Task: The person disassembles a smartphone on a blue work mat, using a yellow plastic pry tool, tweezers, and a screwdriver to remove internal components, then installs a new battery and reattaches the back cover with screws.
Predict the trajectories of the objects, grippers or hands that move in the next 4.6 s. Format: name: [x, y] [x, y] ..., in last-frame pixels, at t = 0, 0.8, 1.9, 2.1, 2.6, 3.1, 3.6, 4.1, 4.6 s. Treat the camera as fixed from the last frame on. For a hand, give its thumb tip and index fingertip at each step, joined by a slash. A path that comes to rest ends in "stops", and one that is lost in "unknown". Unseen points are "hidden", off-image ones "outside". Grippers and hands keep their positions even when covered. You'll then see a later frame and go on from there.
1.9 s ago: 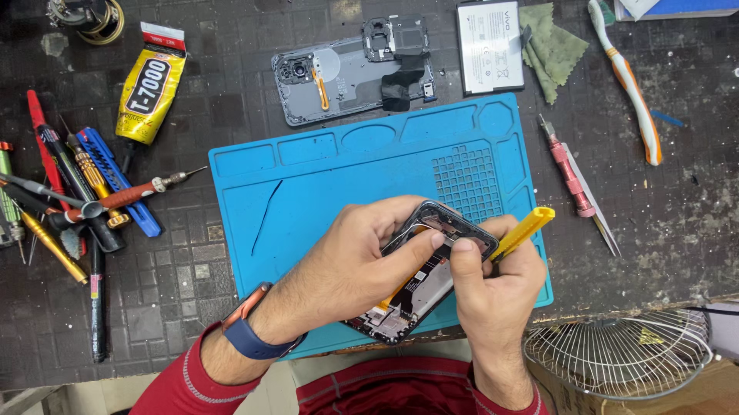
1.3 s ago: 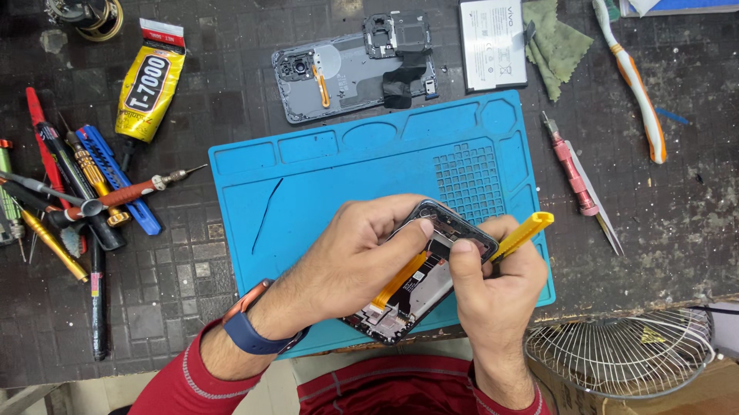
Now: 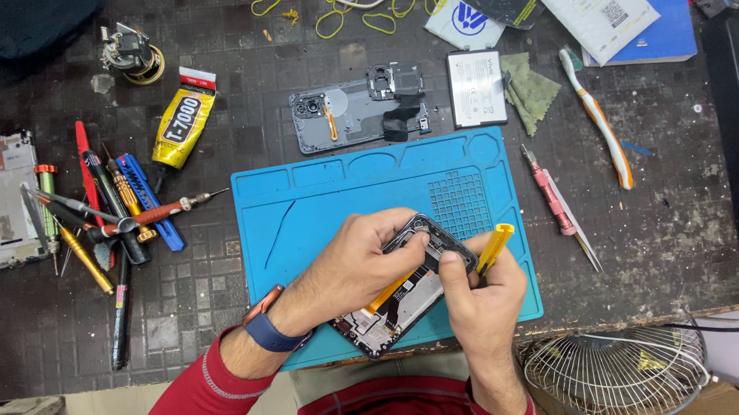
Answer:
opened smartphone body: [403, 287] [375, 286] [375, 285] stops
yellow plastic utility knife: [494, 249] [456, 190] stops
metal tweezers: [574, 221] [574, 221] [507, 261] [499, 255] [496, 254] [496, 255] [497, 257] [493, 263] [496, 265]
left hand: [425, 237]/[426, 248] [408, 240]/[410, 235] [412, 238]/[418, 239] [411, 238]/[421, 241] [411, 240]/[413, 241] stops
right hand: [448, 255]/[455, 265] [566, 250]/[612, 210] [457, 263]/[465, 252] [448, 255]/[457, 248] [442, 250]/[455, 244] stops

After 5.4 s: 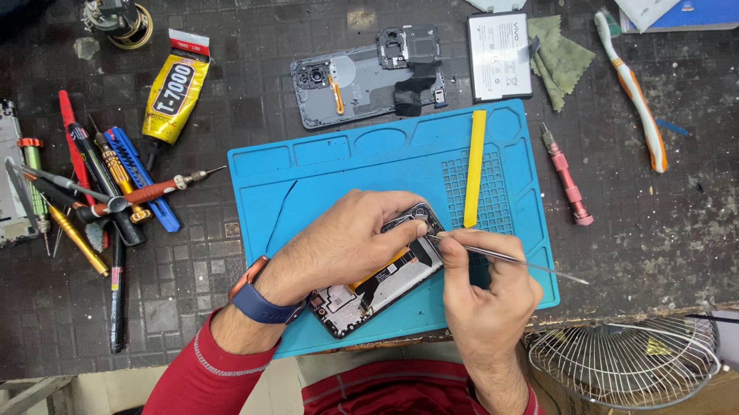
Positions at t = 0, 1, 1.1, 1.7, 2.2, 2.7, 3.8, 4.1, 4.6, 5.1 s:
metal tweezers: [509, 258] [566, 257] [566, 256] [520, 224] [463, 213] [454, 212] stops
left hand: [423, 227]/[427, 219] [421, 217]/[427, 218] [422, 222]/[426, 218] [434, 238]/[430, 217] [426, 256]/[415, 233] [423, 260]/[417, 226] [421, 254]/[422, 232] [417, 254]/[418, 238] stops
right hand: [446, 238]/[464, 235] [516, 240]/[527, 235] [516, 241]/[526, 236] [475, 249]/[475, 221] [436, 263]/[437, 249] [437, 270]/[444, 262] [431, 261]/[449, 264] [432, 259]/[451, 265] [433, 258]/[449, 263] [434, 273]/[441, 264]

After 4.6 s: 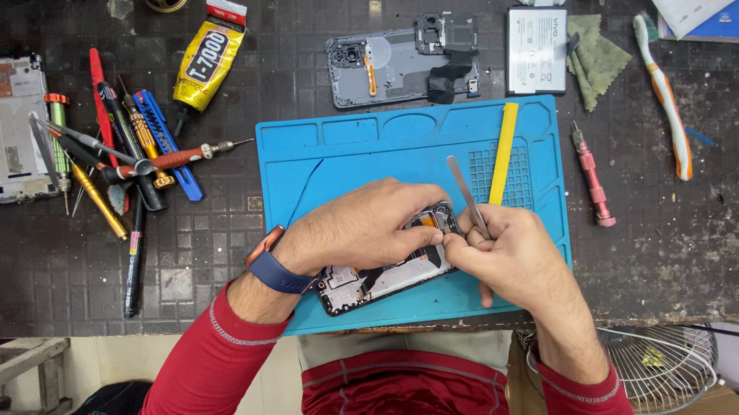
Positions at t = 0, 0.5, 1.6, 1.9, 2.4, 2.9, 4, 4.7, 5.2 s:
metal tweezers: [469, 199] [472, 203] [566, 252] [574, 263] [540, 268] [534, 266] [533, 258] stops
left hand: [439, 238]/[440, 219] [439, 239]/[434, 220] [449, 256]/[455, 226] [449, 257]/[454, 217] [444, 258]/[450, 223] [442, 241]/[450, 224] stops
right hand: [450, 245]/[465, 251] [451, 260]/[458, 251] [527, 247]/[533, 217] [521, 267]/[532, 249] [489, 264]/[505, 255] [482, 263]/[498, 253] [476, 256]/[495, 248] stops

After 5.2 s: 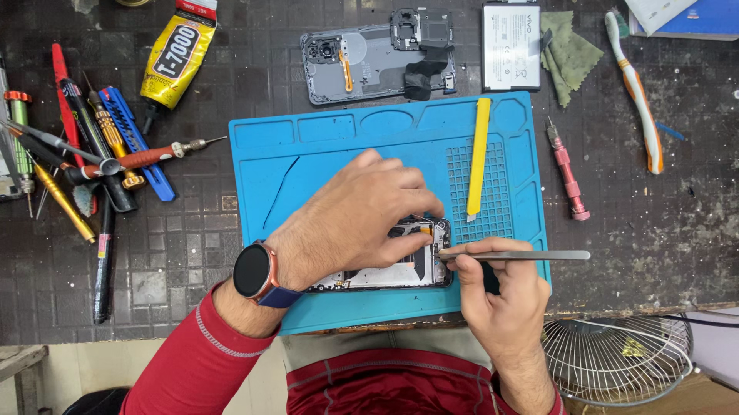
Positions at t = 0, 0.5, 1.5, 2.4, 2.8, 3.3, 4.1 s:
metal tweezers: [515, 255] [507, 251] [515, 245] [516, 248] [518, 231] [518, 236] [514, 235]
left hand: [424, 243]/[433, 221] [423, 241]/[432, 220] [421, 238]/[432, 223] [430, 229]/[424, 222] [432, 228]/[426, 220] [430, 224]/[427, 217] [418, 238]/[424, 224]
right hand: [461, 253]/[479, 246] [454, 252]/[472, 243] [461, 246]/[476, 240] [463, 239]/[477, 234] [462, 229]/[478, 227] [461, 227]/[479, 226] [457, 225]/[475, 224]

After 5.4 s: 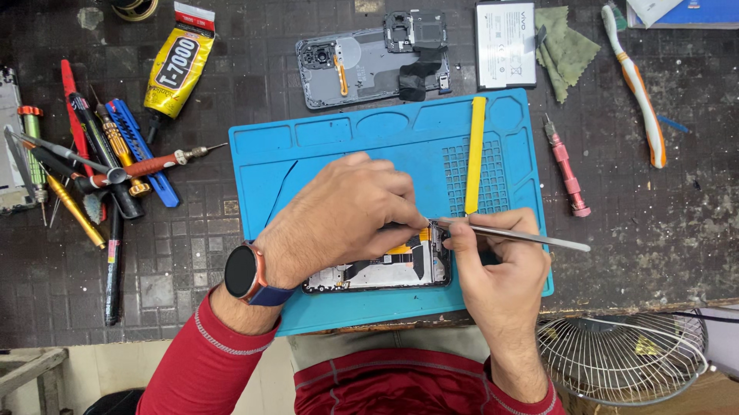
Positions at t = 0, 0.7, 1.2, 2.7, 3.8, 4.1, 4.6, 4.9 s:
left hand: [412, 237]/[417, 232] [412, 235]/[418, 232] [413, 235]/[419, 232] [402, 237]/[417, 235] [416, 223]/[411, 219] [416, 227]/[417, 218] [418, 223]/[419, 220] [425, 227]/[417, 219]

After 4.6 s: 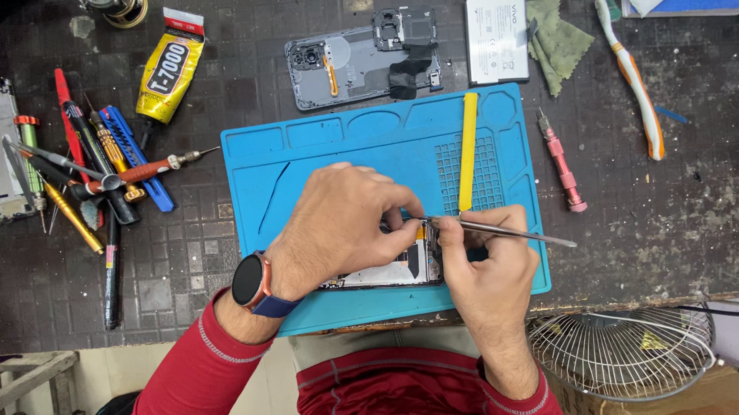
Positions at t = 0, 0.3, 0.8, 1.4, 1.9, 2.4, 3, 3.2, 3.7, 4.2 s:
metal tweezers: [502, 231] [501, 231] [502, 230] [543, 268] [417, 223] [414, 222] stops
left hand: [412, 223]/[413, 220] [419, 228]/[412, 219] [402, 229]/[403, 218] [395, 226]/[400, 218] [392, 235]/[385, 224] [362, 227]/[359, 222] [366, 222]/[359, 215] [358, 231]/[369, 210] [370, 231]/[369, 222] [370, 240]/[368, 230]
right hand: [444, 219]/[466, 222] [444, 220]/[466, 222] [444, 218]/[468, 222] [487, 242]/[492, 228] [421, 235]/[427, 226] [414, 232]/[426, 226] stops

